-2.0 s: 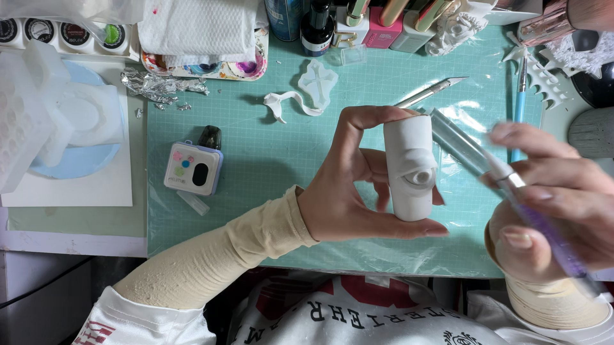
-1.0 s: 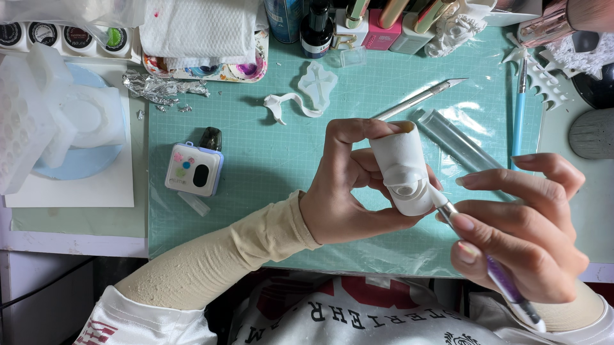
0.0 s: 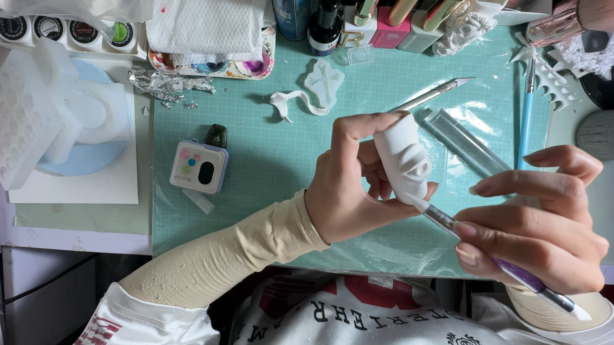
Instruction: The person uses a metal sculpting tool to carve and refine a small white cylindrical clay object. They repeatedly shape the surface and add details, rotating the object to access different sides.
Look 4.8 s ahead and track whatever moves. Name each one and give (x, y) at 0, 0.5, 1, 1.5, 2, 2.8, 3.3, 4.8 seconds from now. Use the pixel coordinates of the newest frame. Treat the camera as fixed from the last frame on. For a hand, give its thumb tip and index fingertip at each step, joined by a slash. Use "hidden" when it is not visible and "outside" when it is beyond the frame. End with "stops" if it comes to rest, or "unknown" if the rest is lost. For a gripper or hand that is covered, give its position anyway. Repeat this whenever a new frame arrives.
white clay cylinder with sculpted eye: (402, 158) (401, 162) (403, 166) (396, 165) (402, 171) (401, 174) (397, 172) (398, 167)
purple double-ended sculpting tool: (497, 257) (489, 251) (490, 257) (504, 256) (491, 268) (493, 268) (558, 238) (495, 266)
left hand: (430, 198)/(389, 129) (427, 203)/(385, 132) (430, 205)/(389, 137) (428, 207)/(380, 135) (429, 210)/(387, 142) (430, 212)/(388, 140) (429, 208)/(385, 141) (426, 205)/(384, 137)
right hand: (449, 237)/(465, 222) (437, 238)/(455, 213) (437, 245)/(456, 220) (455, 234)/(474, 223) (445, 253)/(465, 236) (448, 238)/(469, 234) (505, 242)/(540, 210) (458, 218)/(475, 228)

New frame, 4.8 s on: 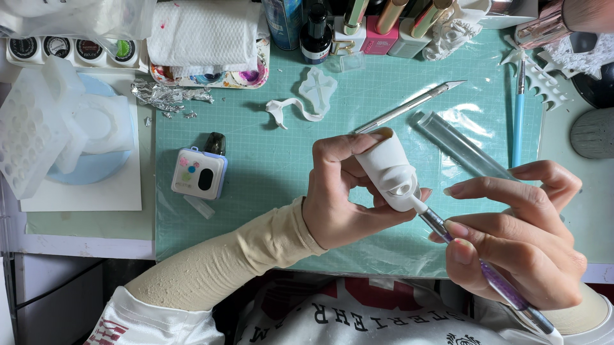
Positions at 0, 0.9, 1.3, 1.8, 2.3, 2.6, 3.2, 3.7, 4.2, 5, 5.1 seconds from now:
white clay cylinder with sculpted eye: (389, 171) (390, 172) (388, 170) (392, 165) (396, 170) (397, 173) (401, 179) (400, 168) (416, 190) (416, 195) (415, 197)
purple double-ended sculpting tool: (485, 267) (489, 269) (475, 275) (533, 226) (535, 221) (538, 225) (541, 221) (565, 200) (548, 207) (537, 230) (534, 233)
left hand: (418, 207)/(373, 141) (418, 210)/(374, 146) (421, 208)/(375, 139) (418, 211)/(379, 138) (422, 218)/(382, 138) (425, 222)/(383, 141) (426, 229)/(390, 149) (421, 225)/(393, 138) (422, 252)/(414, 154) (419, 258)/(415, 160) (420, 259)/(415, 163)
right hand: (449, 220)/(465, 229) (453, 217)/(468, 228) (444, 228)/(459, 240) (493, 214)/(495, 208) (485, 193)/(495, 203) (499, 200)/(502, 207) (515, 189)/(517, 202) (530, 210)/(519, 202) (507, 196)/(509, 207) (485, 216)/(492, 220) (479, 225)/(490, 225)

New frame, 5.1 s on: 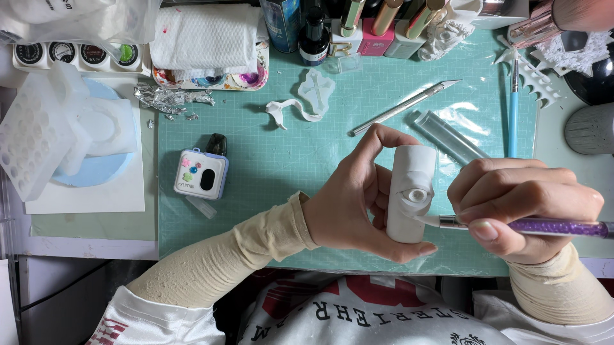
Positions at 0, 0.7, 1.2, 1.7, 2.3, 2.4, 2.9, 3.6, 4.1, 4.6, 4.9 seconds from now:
white clay cylinder with sculpted eye: (411, 194) (410, 191) (409, 193) (407, 191) (403, 177) (403, 178) (399, 172) (402, 177) (394, 164) stops
purple double-ended sculpting tool: (526, 225) (536, 247) (523, 238) (521, 240) (526, 246) (521, 244) (513, 236) (514, 238) (503, 233) (495, 230) (494, 231)
left hand: (417, 254)/(409, 161) (418, 250)/(411, 153) (418, 246)/(406, 160) (414, 240)/(408, 156) (421, 226)/(395, 144) (421, 226)/(396, 146) (416, 215)/(398, 134) (413, 221)/(399, 139) (414, 206)/(387, 128) (412, 205)/(383, 126) (410, 200)/(382, 124)
right hand: (473, 219)/(484, 219) (472, 252)/(479, 226) (455, 226)/(469, 222) (443, 226)/(461, 222) (461, 230)/(475, 223) (450, 224)/(467, 212) (436, 202)/(452, 202) (428, 213)/(445, 208) (437, 224)/(459, 202) (432, 186)/(440, 186) (425, 190)/(434, 187)

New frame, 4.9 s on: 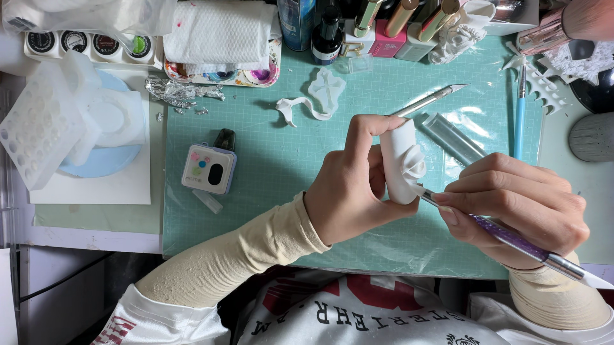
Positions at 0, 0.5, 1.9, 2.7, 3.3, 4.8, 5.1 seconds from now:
purple double-ended sculpting tool: (506, 235) (505, 239) (518, 232) (519, 240) (489, 247) (487, 248) (483, 244)
left hand: (419, 201)/(396, 124) (414, 204)/(397, 126) (424, 203)/(395, 124) (425, 207)/(396, 129) (412, 203)/(391, 125) (409, 194)/(390, 124) (410, 196)/(391, 125)
right hand: (436, 192)/(446, 189) (436, 196)/(444, 191) (458, 192)/(468, 194) (456, 194)/(467, 196) (431, 195)/(439, 199) (430, 195)/(439, 199) (433, 192)/(441, 195)

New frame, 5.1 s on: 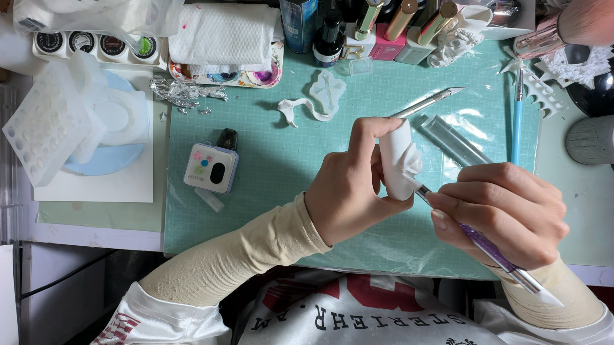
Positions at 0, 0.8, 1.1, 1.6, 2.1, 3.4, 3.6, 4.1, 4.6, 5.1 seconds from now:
white clay cylinder with sculpted eye: (398, 160) (398, 159) (403, 149) (416, 148) (409, 154) (398, 153) (396, 154) (405, 159) stops
purple double-ended sculpting tool: (484, 243) (486, 246) (588, 187) (556, 178) (501, 236) (481, 226) (480, 233) (508, 235) (509, 238) (503, 233)
left hand: (411, 196)/(392, 126) (409, 195)/(394, 123) (426, 192)/(402, 111) (437, 195)/(417, 87) (421, 192)/(421, 113) (407, 180)/(408, 105) (404, 183)/(409, 108) (413, 196)/(417, 116) (410, 194)/(420, 121) (409, 190)/(420, 119)
right hand: (434, 193)/(441, 195) (431, 193)/(438, 195) (591, 190)/(545, 174) (515, 171)/(512, 171) (443, 190)/(461, 204) (436, 179)/(453, 199) (424, 185)/(446, 202) (434, 197)/(460, 211) (434, 194)/(459, 209) (440, 188)/(458, 204)

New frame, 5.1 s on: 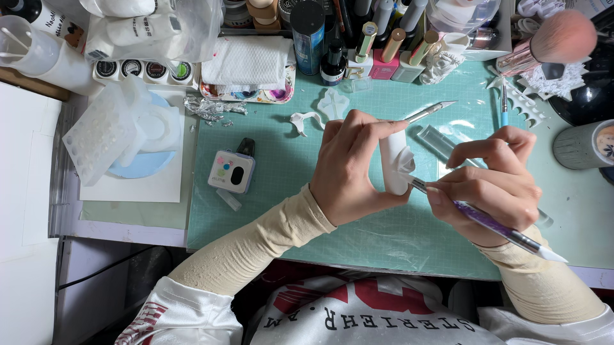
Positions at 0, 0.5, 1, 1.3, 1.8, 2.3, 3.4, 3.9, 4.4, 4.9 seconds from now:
white clay cylinder with sculpted eye: (395, 161) (394, 161) (395, 159) (399, 160) (403, 167) (402, 168) (400, 162) (407, 168) (406, 170) (409, 181)
purple double-ended sculpting tool: (482, 218) (479, 215) (479, 214) (494, 214) (496, 217) (491, 225) (486, 220) (503, 216) (502, 220) (510, 218)
left hand: (404, 188)/(404, 123) (403, 187)/(402, 124) (406, 189)/(403, 123) (413, 197)/(407, 123) (414, 208)/(415, 132) (409, 209)/(414, 137) (410, 196)/(412, 125) (418, 212)/(415, 132) (415, 214)/(416, 137) (414, 226)/(422, 152)
right hand: (428, 182)/(443, 194) (424, 183)/(444, 195) (420, 184)/(446, 198) (433, 186)/(453, 197) (430, 192)/(453, 201) (422, 198)/(447, 208) (424, 195)/(447, 202) (436, 194)/(456, 203) (434, 197)/(455, 208) (443, 206)/(465, 213)

